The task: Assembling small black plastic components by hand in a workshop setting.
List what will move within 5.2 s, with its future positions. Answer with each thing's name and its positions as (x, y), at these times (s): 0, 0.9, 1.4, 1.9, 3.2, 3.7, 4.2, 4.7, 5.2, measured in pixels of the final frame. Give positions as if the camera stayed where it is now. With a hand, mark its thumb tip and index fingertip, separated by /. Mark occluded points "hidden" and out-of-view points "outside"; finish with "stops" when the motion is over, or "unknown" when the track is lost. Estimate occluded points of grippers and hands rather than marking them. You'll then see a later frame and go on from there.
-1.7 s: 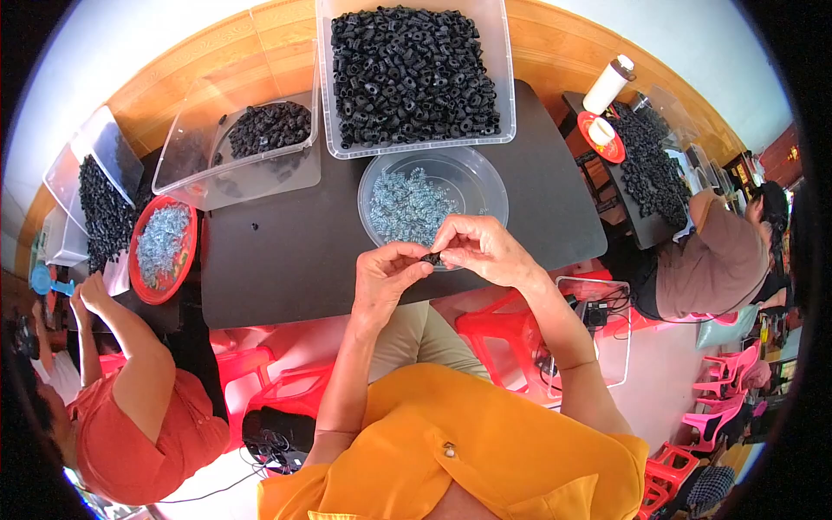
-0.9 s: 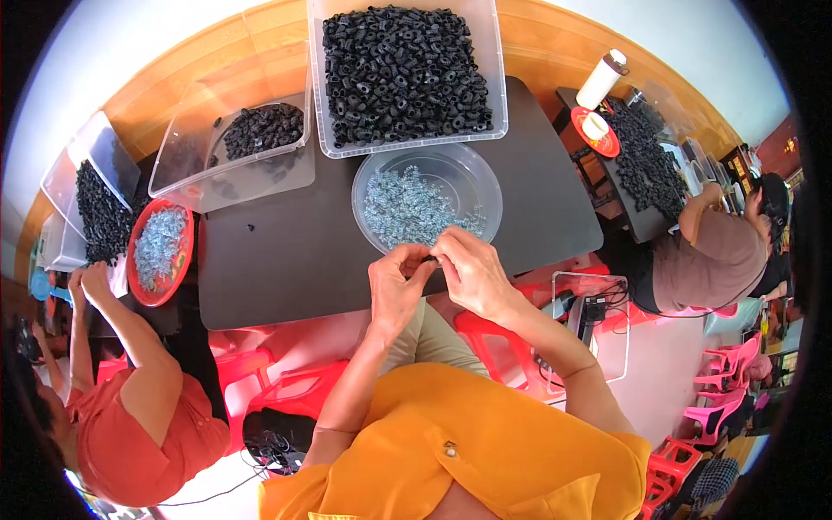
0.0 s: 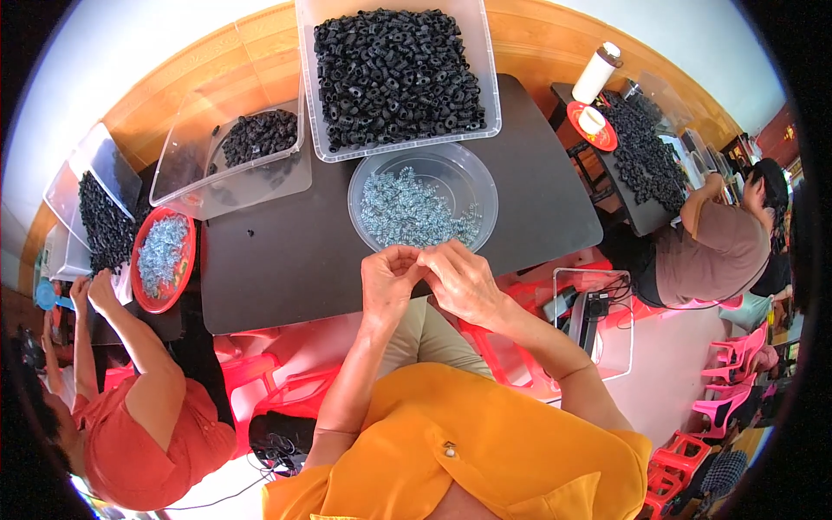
small black plastic part: hidden hidden hidden (395, 161) (411, 221) (415, 228) (398, 234) (389, 236) (386, 238)
left hand: (425, 261)/(423, 255) (401, 137)/(403, 128) (421, 145)/(423, 131) (396, 169)/(396, 155) (410, 228)/(410, 213) (415, 236)/(414, 222) (396, 239)/(394, 228) (388, 242)/(385, 230) (386, 245)/(383, 233)
right hand: (431, 272)/(426, 259) (458, 252)/(459, 247) (477, 208)/(477, 204) (449, 184)/(447, 180) (427, 215)/(424, 211) (423, 226)/(424, 218) (456, 132)/(454, 128) (443, 108)/(440, 100) (439, 107)/(438, 103)

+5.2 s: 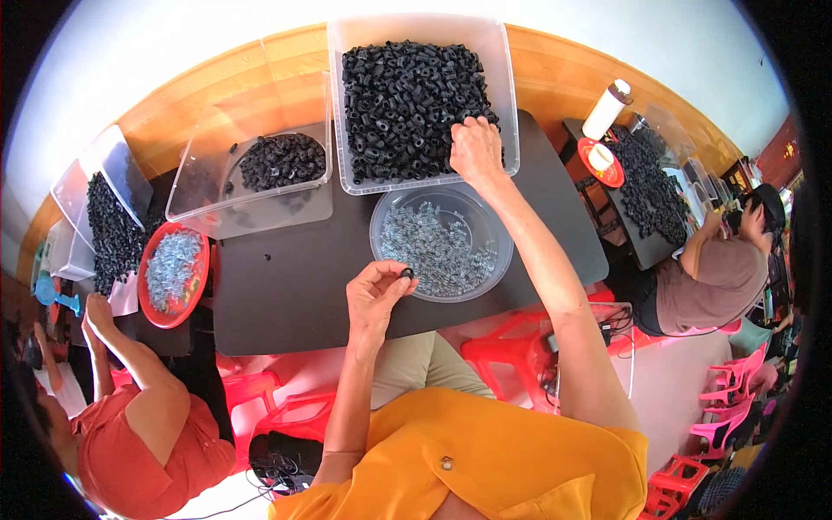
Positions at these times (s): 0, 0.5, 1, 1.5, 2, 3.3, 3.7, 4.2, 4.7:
small black plastic part: (407, 273) (408, 277) (421, 281) (427, 285) (430, 287) hidden hidden hidden hidden
left hand: (406, 279)/(404, 267) (407, 283)/(405, 272) (421, 286)/(419, 274) (426, 292)/(423, 277) (429, 290)/(427, 279) (395, 255)/(388, 245) (263, 135)/(250, 119) (408, 183)/(412, 172) (425, 180)/(420, 173)
right hand: (459, 144)/(459, 139) (466, 173)/(451, 166) (444, 276)/(433, 266) (443, 281)/(437, 275) (442, 283)/(444, 281) (431, 288)/(430, 253) (506, 282)/(508, 274) (491, 242)/(490, 241) (481, 235)/(485, 230)

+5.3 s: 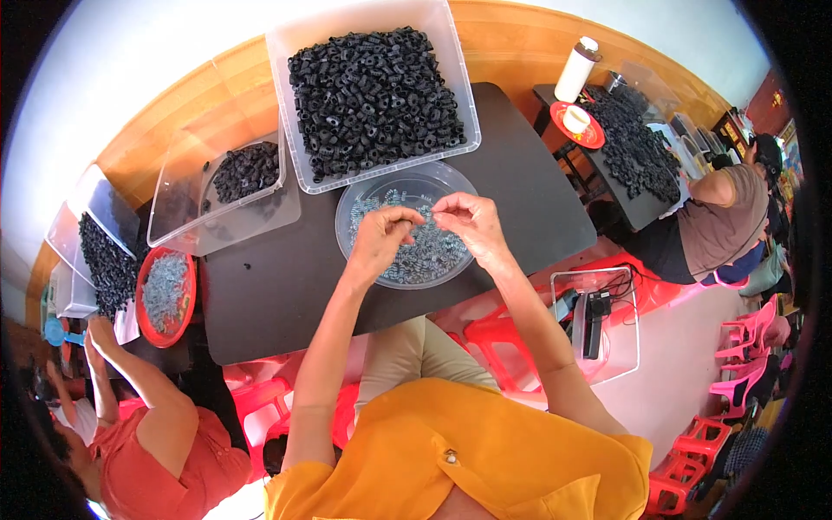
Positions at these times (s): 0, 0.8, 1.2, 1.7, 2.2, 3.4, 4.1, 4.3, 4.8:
small black plastic part: hidden hidden hidden hidden hidden (394, 232) (393, 230) (401, 248) (390, 263)
small bluish metal insert: (433, 214) (426, 221) (422, 225) (421, 229) (422, 231) (418, 229) (425, 224) (421, 237) (418, 253)
left hand: (412, 222)/(420, 221) (397, 221)/(404, 231) (415, 229)/(417, 228) (417, 231)/(418, 233) (419, 236)/(416, 233) (412, 239)/(410, 231) (400, 237)/(403, 219) (400, 256)/(399, 236) (391, 266)/(389, 252)
right hand: (437, 218)/(435, 211) (416, 236)/(409, 229) (429, 223)/(421, 213) (426, 229)/(422, 211) (426, 226)/(427, 202) (425, 222)/(430, 214) (431, 223)/(428, 218) (430, 237)/(422, 234) (427, 251)/(419, 249)

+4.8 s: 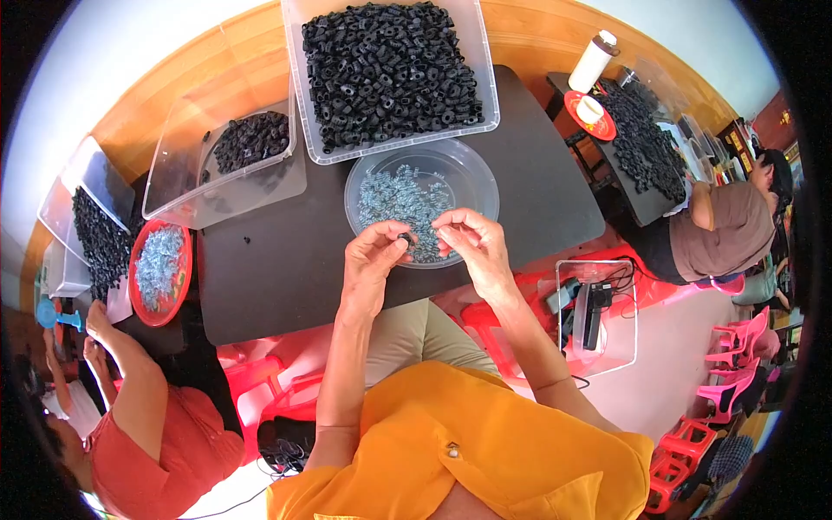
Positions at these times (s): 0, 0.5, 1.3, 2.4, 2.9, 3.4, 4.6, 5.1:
small black plastic part: (404, 239) (419, 243) (417, 290) (411, 288) (413, 290) (408, 292) (409, 274) (410, 276)
small bluish metal insert: (435, 230) (424, 238) (419, 290) (412, 288) (415, 290) (410, 292) hidden hidden
left hand: (405, 242)/(403, 228) (413, 248)/(409, 236) (418, 295)/(411, 281) (410, 296)/(403, 283) (410, 295)/(404, 283) (406, 297)/(400, 286) (406, 279)/(398, 269) (411, 283)/(404, 271)
right hand: (444, 228)/(436, 225) (433, 240)/(433, 232) (442, 174)/(444, 168) (411, 123)/(401, 114) (446, 106)/(439, 99) (400, 101)/(394, 92) (425, 269)/(416, 261) (425, 269)/(418, 263)

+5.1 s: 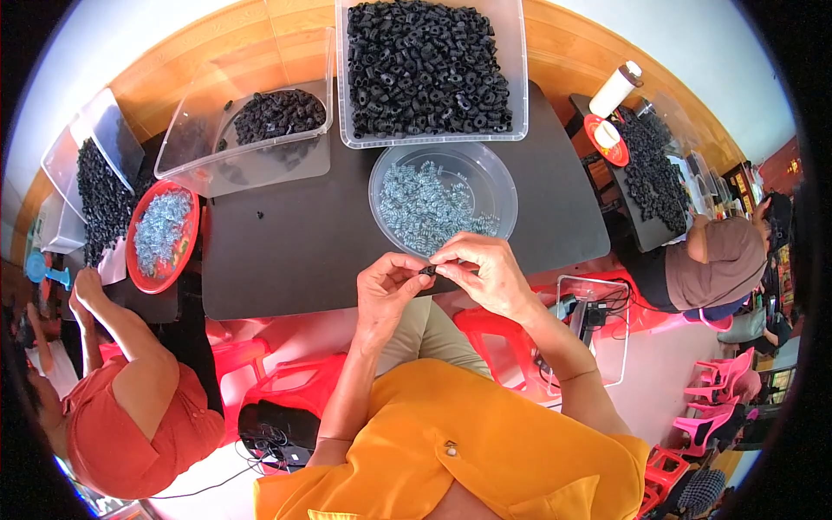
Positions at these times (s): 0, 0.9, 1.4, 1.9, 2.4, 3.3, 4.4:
left hand: (426, 278)/(420, 265) (420, 266)/(420, 256) (416, 253)/(412, 245) (412, 248)/(410, 241) (330, 172)/(325, 162) (389, 136)/(393, 122) (425, 228)/(423, 215)
right hand: (445, 265)/(438, 258) (435, 258)/(435, 254) (426, 265)/(421, 247) (424, 256)/(417, 244) (446, 253)/(454, 227) (468, 176)/(466, 173) (454, 223)/(451, 216)

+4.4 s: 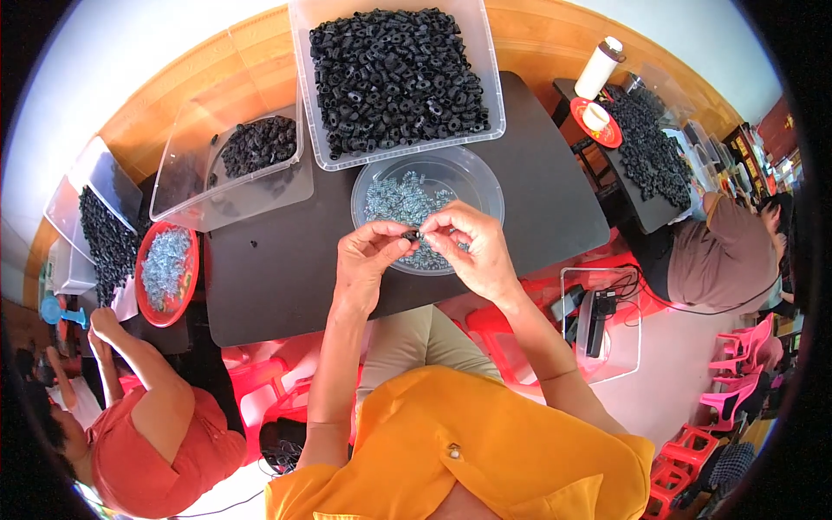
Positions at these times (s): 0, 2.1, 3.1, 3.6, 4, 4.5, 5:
small black plastic part: (412, 235) (390, 276) (390, 277) (383, 278) stops
left hand: (407, 243)/(404, 229) (383, 280)/(380, 272) stops
right hand: (433, 234)/(429, 229) (409, 124)/(402, 114) (430, 113)/(428, 109) (403, 122)/(394, 115) (395, 108)/(391, 106) (405, 96)/(397, 84) (411, 93)/(408, 88)

